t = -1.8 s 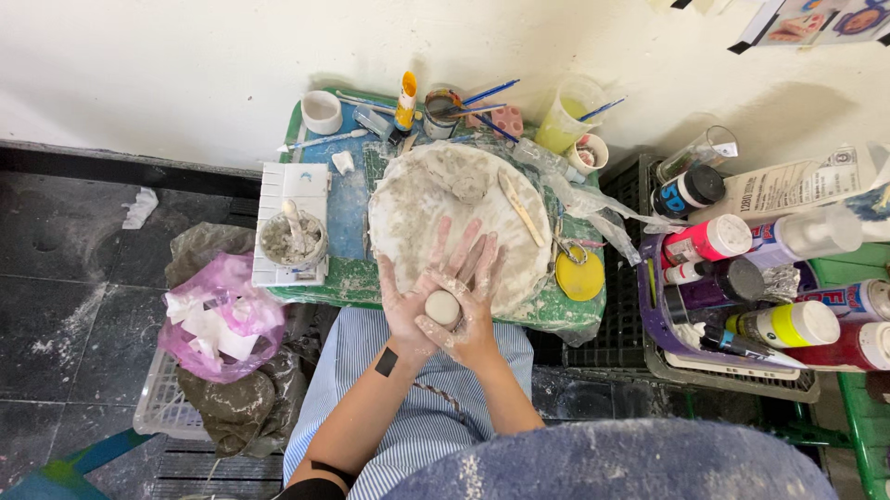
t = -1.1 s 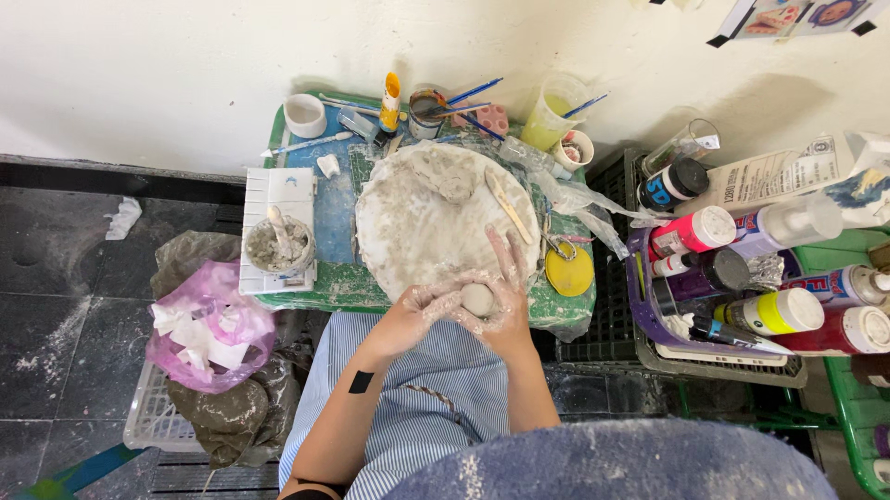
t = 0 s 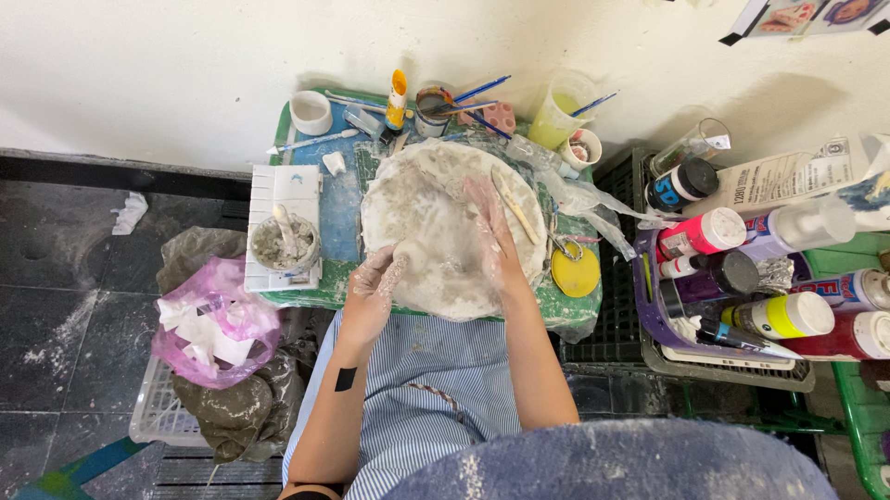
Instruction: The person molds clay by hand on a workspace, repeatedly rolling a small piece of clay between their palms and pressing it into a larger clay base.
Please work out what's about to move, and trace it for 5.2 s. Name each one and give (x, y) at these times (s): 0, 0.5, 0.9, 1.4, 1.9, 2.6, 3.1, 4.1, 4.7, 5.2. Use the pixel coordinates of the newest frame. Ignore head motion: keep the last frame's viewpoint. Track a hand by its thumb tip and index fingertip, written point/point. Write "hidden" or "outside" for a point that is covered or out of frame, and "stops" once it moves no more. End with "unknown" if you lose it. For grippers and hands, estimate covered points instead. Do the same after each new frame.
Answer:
small clay ball: hidden hidden hidden hidden hidden hidden (491, 211) (473, 215) (489, 208) (429, 247)
left hand: (403, 263)/(408, 246) (404, 264)/(409, 248) (404, 264)/(408, 248) (420, 261)/(407, 233) (471, 282)/(464, 237) (485, 245)/(497, 225) (454, 246)/(457, 229) (486, 223)/(487, 212) (445, 198)/(434, 189) (400, 222)/(380, 185)
right hand: (480, 227)/(483, 176) (482, 206)/(467, 171) (480, 208)/(474, 171) (460, 223)/(473, 173) (550, 212)/(467, 170) (499, 220)/(480, 153) (467, 242)/(494, 151) (472, 225)/(491, 155) (465, 217)/(482, 169) (432, 267)/(436, 234)

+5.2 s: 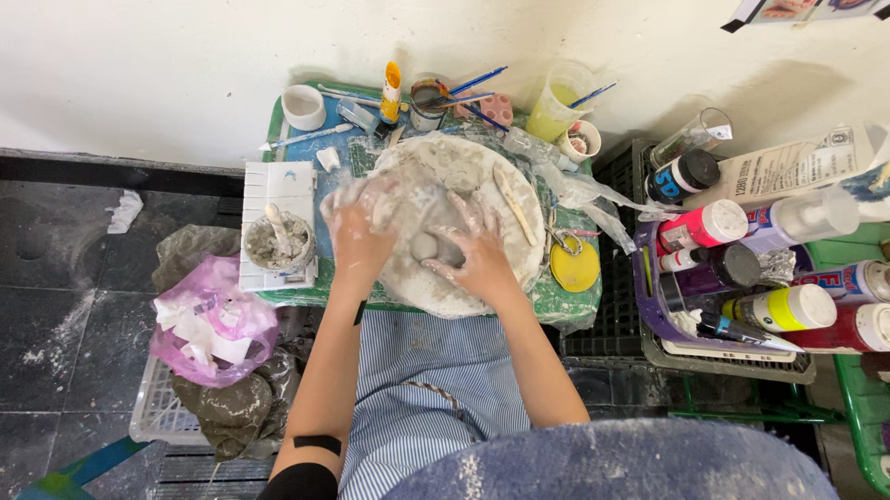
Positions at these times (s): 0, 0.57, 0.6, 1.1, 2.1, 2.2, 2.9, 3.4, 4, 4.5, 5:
small clay ball: (424, 246) (465, 250) (466, 251) (477, 251) (486, 185) (483, 184) (515, 214) (502, 223) (521, 216) stops
left hand: (395, 221)/(375, 183) (444, 184)/(442, 169) (449, 178)/(450, 163) (419, 215)/(413, 185) (495, 363)/(519, 270) (502, 362)/(521, 269) (423, 237)/(411, 216) (441, 200)/(435, 174) (431, 190)/(442, 174) (438, 190)/(433, 185) (436, 190)/(428, 178)
right hand: (428, 266)/(431, 232) (459, 269)/(473, 236) (461, 271)/(476, 238) (473, 271)/(487, 236) (509, 187)/(472, 169) (504, 189)/(466, 169) (532, 222)/(504, 202) (516, 239)/(510, 209) (530, 223)/(529, 203) (534, 221)/(535, 200) (538, 222)/(536, 200)

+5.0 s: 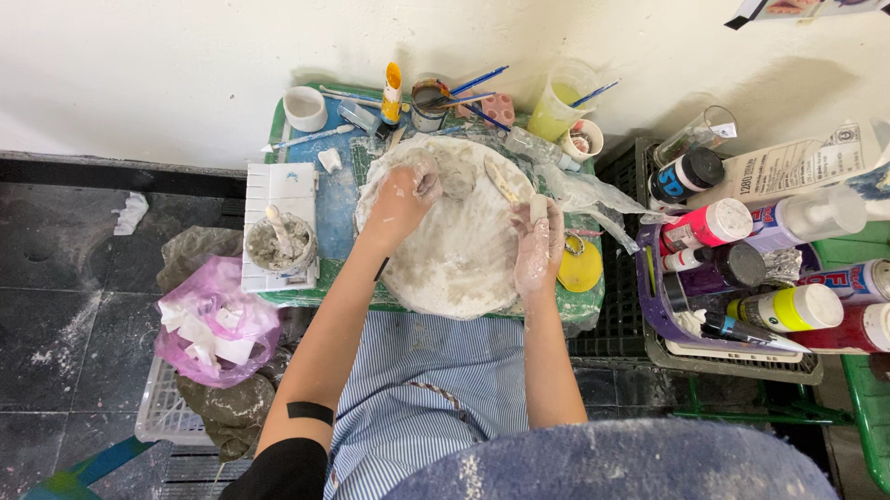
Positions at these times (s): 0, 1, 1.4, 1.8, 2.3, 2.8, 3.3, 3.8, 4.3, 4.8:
left hand: (438, 188)/(430, 176) (441, 197)/(435, 190) (443, 192)/(432, 191) (408, 179)/(414, 172) (416, 178)/(422, 176) (429, 183)/(429, 181) (432, 195)/(431, 195) (423, 191)/(424, 193) (429, 198)/(429, 192) (423, 183)/(420, 191)

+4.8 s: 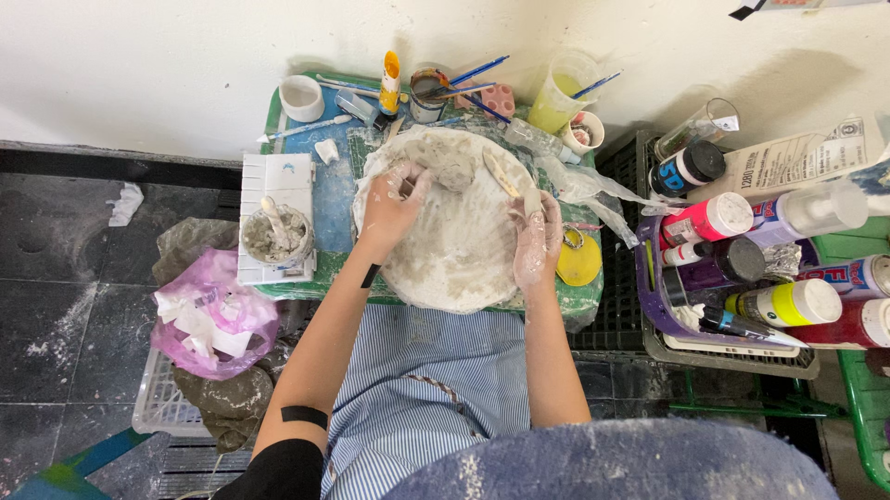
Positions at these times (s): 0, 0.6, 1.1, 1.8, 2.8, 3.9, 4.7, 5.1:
small clay ball: (523, 208) (522, 208) (522, 209) (523, 209) (476, 218) hidden hidden hidden
large grey clay lump: (448, 162) (448, 162) (448, 163) (449, 163) (450, 164) (439, 167) (437, 162) (425, 168)
left hand: (423, 178)/(421, 186) (428, 197)/(418, 167) (420, 176)/(414, 167) (425, 201)/(422, 171) (420, 206)/(414, 178) (413, 197)/(408, 176) (418, 182)/(406, 196) (406, 183)/(407, 195)
right hand: (534, 210)/(535, 191) (533, 211)/(535, 192) (534, 213)/(533, 193) (534, 213)/(535, 193) (472, 237)/(488, 210) (435, 209)/(437, 199) (458, 200)/(448, 199) (436, 193)/(426, 192)

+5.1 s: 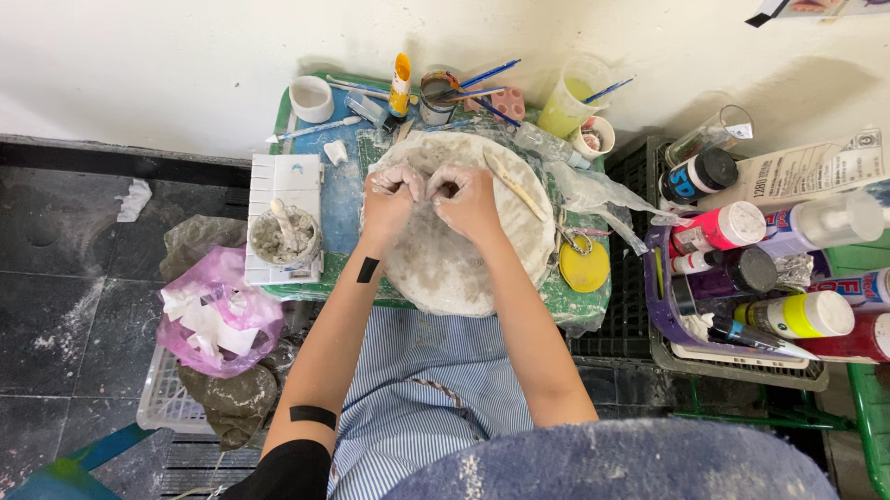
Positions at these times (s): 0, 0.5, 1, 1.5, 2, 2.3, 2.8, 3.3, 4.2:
left hand: (414, 185)/(414, 197) (416, 163)/(425, 165) (434, 163)/(426, 125) (439, 172)/(445, 139) (423, 211)/(421, 178) (419, 194)/(418, 173) (414, 181)/(415, 171) (415, 181)/(416, 179) (433, 192)/(428, 177)
right hand: (443, 195)/(434, 194) (450, 166)/(442, 162) (454, 170)/(433, 136) (453, 149)/(461, 110) (415, 211)/(411, 163) (419, 224)/(415, 187) (417, 230)/(409, 205) (427, 233)/(419, 214) (420, 238)/(427, 227)

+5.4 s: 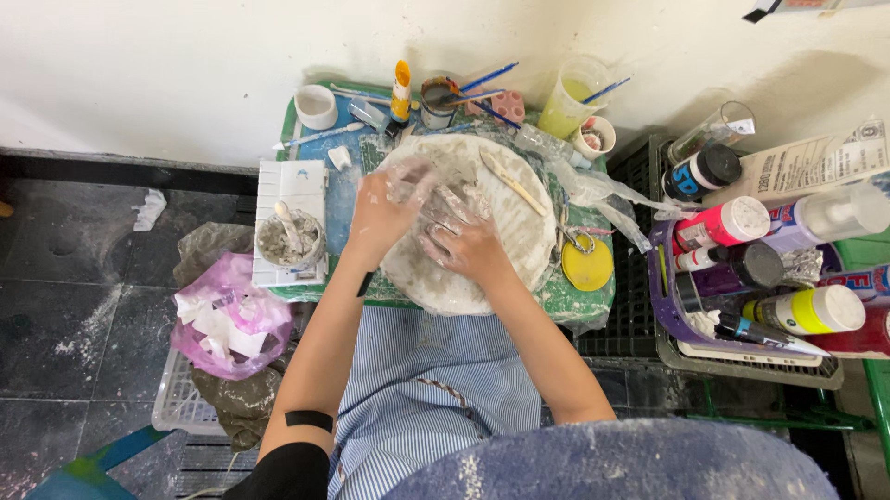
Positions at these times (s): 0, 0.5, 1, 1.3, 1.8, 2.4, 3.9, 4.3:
large grey clay lump: (448, 169) (448, 174) (450, 170) (445, 169) (447, 172) (441, 188) (409, 229) (432, 184)
left hand: (429, 181)/(426, 161) (425, 172)/(423, 176) (418, 183)/(418, 162) (455, 208)/(453, 193) (444, 190)/(443, 189) (419, 180)/(430, 174) (369, 239)/(385, 202) (389, 235)/(381, 199)
right hand: (426, 237)/(432, 230) (420, 244)/(434, 237) (419, 247)/(436, 244) (418, 256)/(423, 243) (421, 258)/(421, 243) (428, 230)/(438, 227) (406, 271)/(408, 233) (437, 185)/(440, 143)

